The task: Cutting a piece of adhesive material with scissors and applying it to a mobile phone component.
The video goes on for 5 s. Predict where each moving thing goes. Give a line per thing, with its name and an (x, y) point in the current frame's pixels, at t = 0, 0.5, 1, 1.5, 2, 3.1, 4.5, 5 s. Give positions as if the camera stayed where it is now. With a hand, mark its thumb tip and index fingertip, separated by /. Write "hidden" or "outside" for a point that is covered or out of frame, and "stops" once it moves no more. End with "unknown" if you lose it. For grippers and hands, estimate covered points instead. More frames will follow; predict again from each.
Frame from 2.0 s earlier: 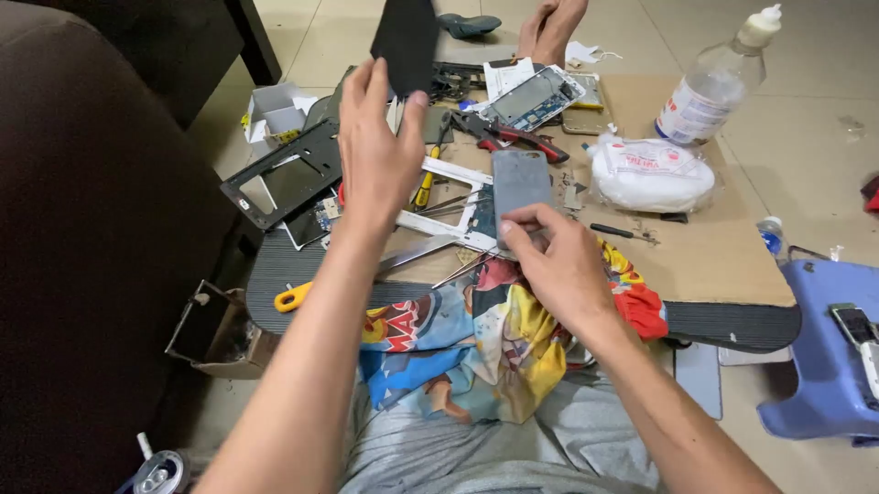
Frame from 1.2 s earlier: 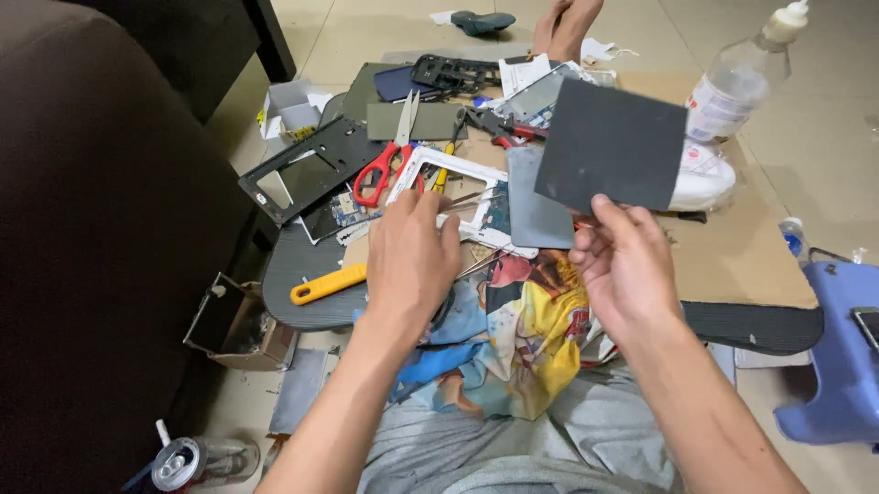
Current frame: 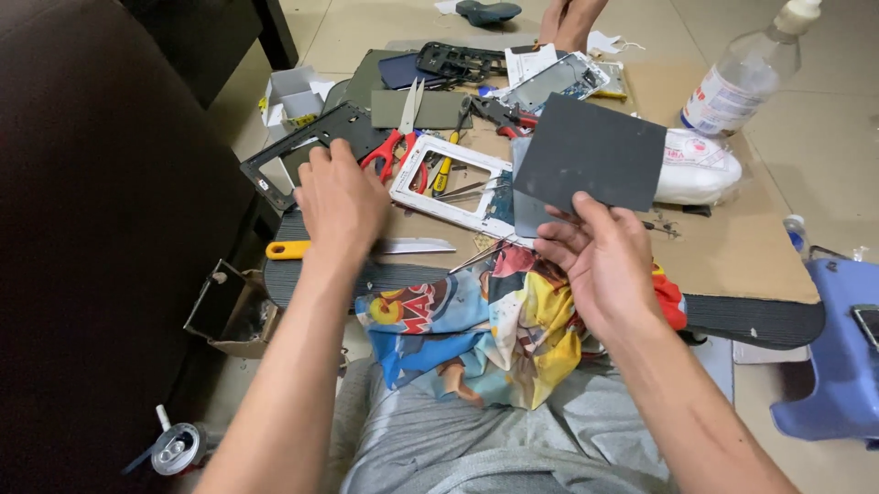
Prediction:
dark grey square sheet: (591, 156) (569, 167) (585, 152) (581, 172) (594, 117) (547, 148) (562, 154) (559, 149)
red-handled scissors: (402, 137) (383, 142) (464, 183) (502, 210) (515, 277) (516, 255) (503, 263) (484, 258)
left hand: (367, 177)/(351, 158) (369, 124)/(374, 137) (439, 181)/(452, 186) (440, 233)/(469, 232) (518, 310)/(545, 300) (560, 287)/(529, 299) (519, 286)/(512, 308) (489, 298)/(481, 286)
right hand: (584, 194)/(583, 204) (572, 194)/(572, 205) (584, 181)/(585, 197) (596, 178)/(603, 185) (604, 165)/(597, 167) (545, 181)/(554, 189) (560, 170)/(560, 179) (624, 153)/(575, 173)

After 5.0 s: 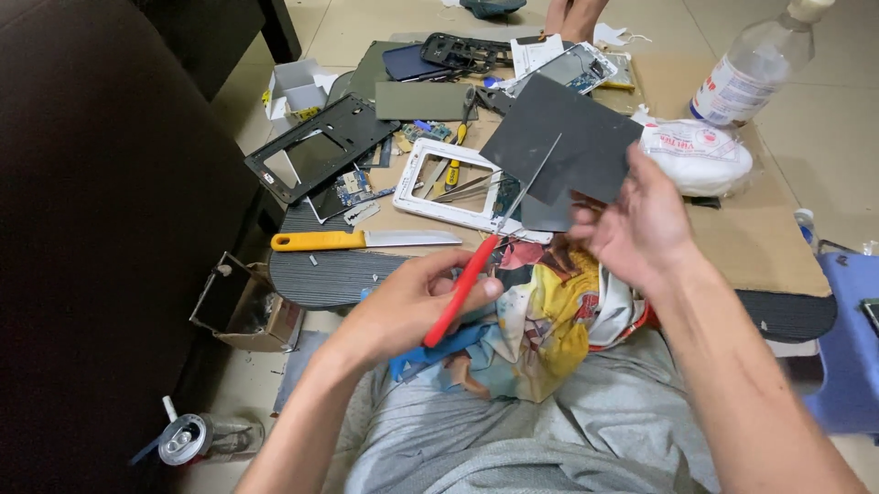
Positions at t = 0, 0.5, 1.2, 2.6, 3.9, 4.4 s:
dark grey square sheet: (563, 140) (584, 122) (576, 148) (562, 92) (519, 92) (519, 92)
red-handled scissors: (489, 247) (491, 246) (515, 230) (418, 159) (396, 148) (396, 148)
grey-blue phone back cover: (545, 213) (545, 213) (545, 213) (545, 213) (582, 156) (587, 188)
left hand: (494, 287)/(486, 277) (521, 272)/(505, 283) (542, 262)/(518, 264) (425, 201)/(386, 184) (470, 217)/(484, 201) (518, 217)/(524, 206)
right hand: (629, 142)/(579, 164) (606, 161)/(620, 176) (564, 202)/(563, 213) (565, 130)/(569, 147) (569, 160)/(582, 160) (551, 199)/(558, 208)

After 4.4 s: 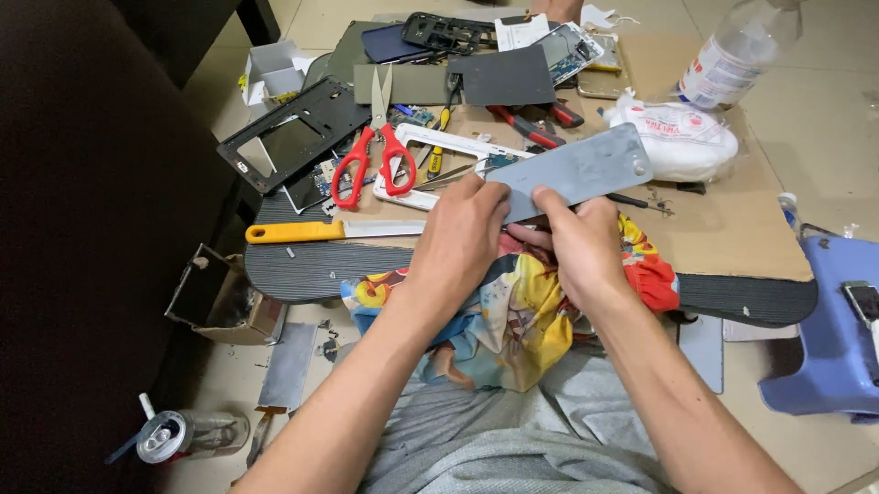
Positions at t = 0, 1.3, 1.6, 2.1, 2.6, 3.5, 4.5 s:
grey-blue phone back cover: (570, 173) (595, 185) (581, 176) (579, 181) (576, 178) stops
left hand: (502, 204)/(509, 193) (506, 225)/(515, 220) (513, 219)/(515, 212) (508, 221)/(506, 217) (500, 232)/(508, 222) (499, 220)/(500, 222) (507, 234)/(508, 231)
right hand: (536, 186)/(544, 194) (537, 172)/(562, 180) (526, 180)/(555, 194) (526, 185)/(538, 198) (527, 189)/(533, 204) (522, 190)/(541, 206) (519, 190)/(544, 199)

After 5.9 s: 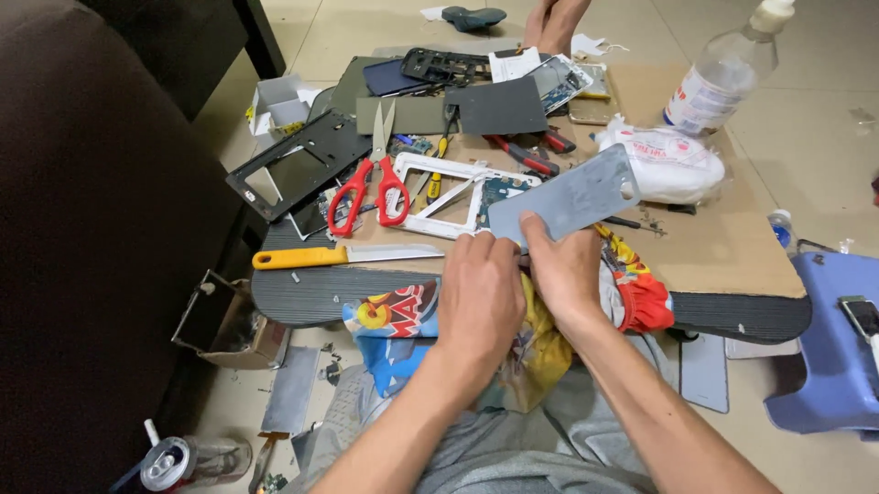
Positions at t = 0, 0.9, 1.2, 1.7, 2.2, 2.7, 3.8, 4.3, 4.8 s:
left hand: (513, 260)/(513, 260) (505, 249)/(505, 249) (503, 248)/(503, 249) (498, 247)/(499, 244) (516, 263)/(513, 260) (501, 238)/(501, 242) (522, 254)/(523, 255) (522, 255)/(520, 256) (519, 257)/(517, 259)
right hand: (517, 213)/(534, 232) (515, 221)/(530, 247) (520, 219)/(536, 239) (518, 219)/(531, 231) (520, 220)/(533, 232) (516, 219)/(525, 242) (528, 217)/(534, 250) (527, 214)/(535, 239) (534, 211)/(535, 252)

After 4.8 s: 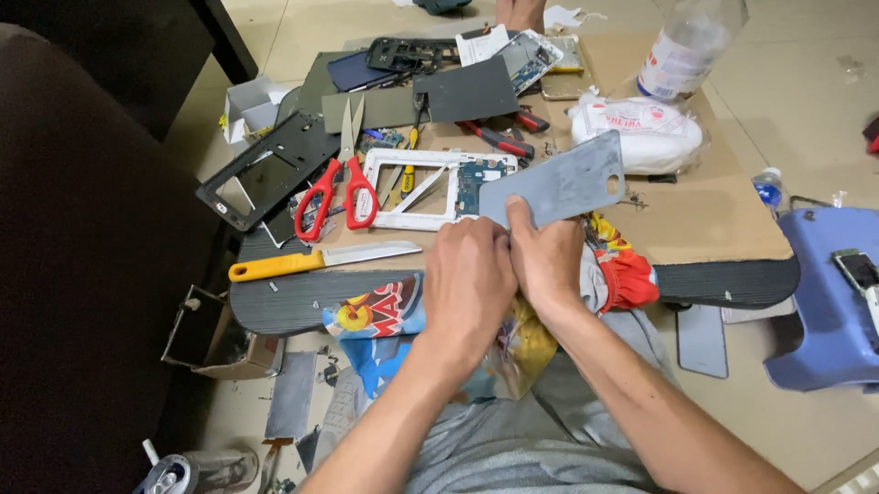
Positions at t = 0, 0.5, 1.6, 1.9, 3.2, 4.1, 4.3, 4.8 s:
grey-blue phone back cover: (554, 182) (552, 181) (553, 183) (555, 182) (565, 187) (569, 188) (581, 192) (571, 189)
left hand: (500, 242)/(499, 245) (492, 235)/(491, 238) (489, 230)/(488, 233) (491, 232)/(489, 236) (501, 240)/(501, 242) (494, 228)/(490, 227) (498, 216)/(500, 215) (477, 196)/(484, 193)
right hand: (512, 193)/(518, 236) (508, 195)/(508, 250) (510, 192)/(511, 248) (511, 193)/(508, 240) (530, 183)/(514, 239) (529, 188)/(520, 222) (519, 193)/(516, 226) (519, 179)/(506, 187)

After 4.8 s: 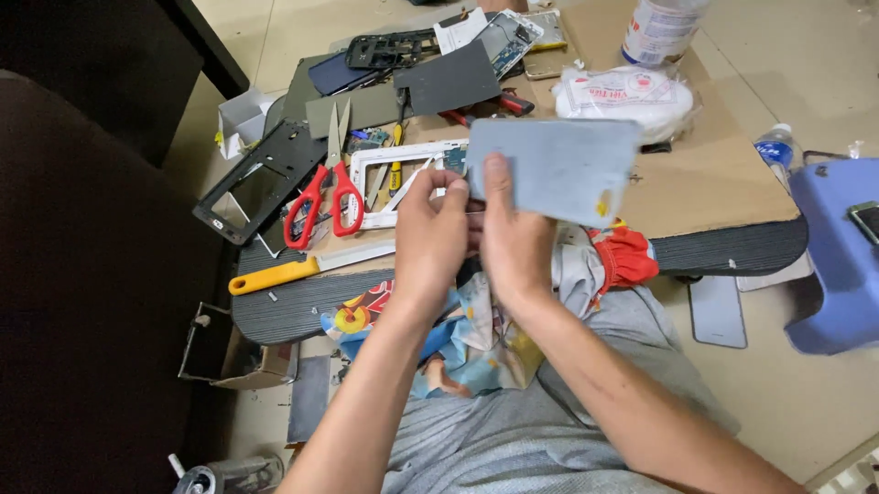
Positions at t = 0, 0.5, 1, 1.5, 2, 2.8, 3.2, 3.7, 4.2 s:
grey-blue phone back cover: (552, 169) (442, 235) (484, 264) (488, 260) (482, 250) (489, 260) (490, 259) (494, 261) (541, 210)
small yellow-backed piece of sheet: hidden (410, 176) (459, 203) (465, 197) (446, 203) (452, 209) (456, 204) (459, 201) hidden
left hand: (459, 186)/(467, 182) (407, 181)/(400, 175) (448, 194)/(451, 194) (455, 202)/(446, 183) (430, 211)/(435, 206) (442, 215)/(444, 214) (442, 210)/(444, 212) (445, 209)/(451, 210) (418, 197)/(420, 199)
right hand: (495, 165)/(487, 174) (474, 219)/(445, 201) (480, 193)/(472, 205) (491, 185)/(488, 198) (491, 180)/(489, 197) (484, 189)/(489, 199) (494, 191)/(497, 196) (489, 188)/(487, 200) (545, 136)/(561, 136)

